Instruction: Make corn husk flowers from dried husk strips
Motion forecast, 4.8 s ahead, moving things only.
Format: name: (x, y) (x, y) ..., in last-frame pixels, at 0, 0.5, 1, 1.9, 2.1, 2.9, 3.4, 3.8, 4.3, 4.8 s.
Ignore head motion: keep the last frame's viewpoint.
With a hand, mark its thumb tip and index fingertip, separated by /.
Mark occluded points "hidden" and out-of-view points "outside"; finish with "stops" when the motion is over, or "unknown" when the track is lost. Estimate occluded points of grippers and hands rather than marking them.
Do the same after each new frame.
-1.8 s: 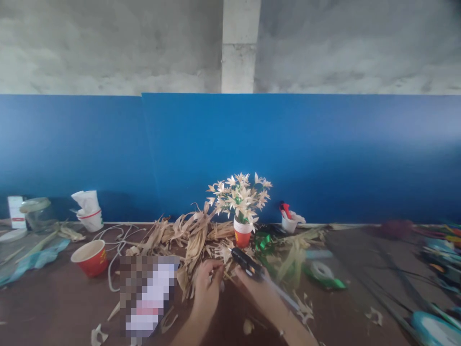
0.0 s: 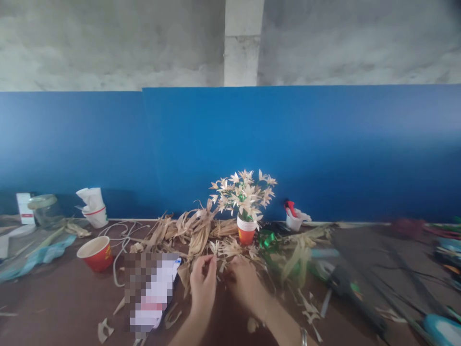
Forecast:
black hot glue gun: (341, 284) (341, 284) (341, 284) (341, 284) (341, 284) (341, 284) (341, 284) (341, 284) (341, 284) (343, 272)
small corn husk flower: (215, 249) (221, 260) (221, 262) (221, 260) (214, 247) (211, 245) (213, 247) (216, 248) (218, 250) (220, 250)
left hand: (215, 258)/(215, 260) (222, 264)/(223, 266) (223, 265)/(224, 269) (224, 266)/(225, 269) (215, 257)/(216, 259) (211, 255)/(212, 256) (214, 256)/(214, 257) (216, 257)/(216, 259) (218, 259)/(218, 260) (220, 259)/(220, 261)
right hand: (233, 276)/(226, 280) (232, 258)/(231, 260) (234, 258)/(231, 260) (233, 257)/(230, 256) (235, 255)/(232, 254) (220, 286)/(213, 283) (226, 276)/(219, 276) (232, 269)/(226, 270) (278, 260)/(269, 261) (339, 280)/(344, 278)

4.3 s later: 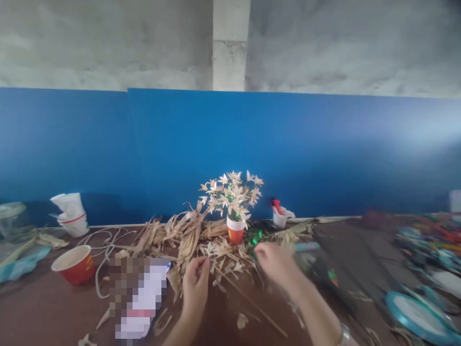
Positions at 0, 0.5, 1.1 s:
black hot glue gun: (321, 275) (322, 262) (232, 273)
right hand: (266, 257)/(258, 258) (320, 271)/(324, 269) (234, 275)/(236, 280)

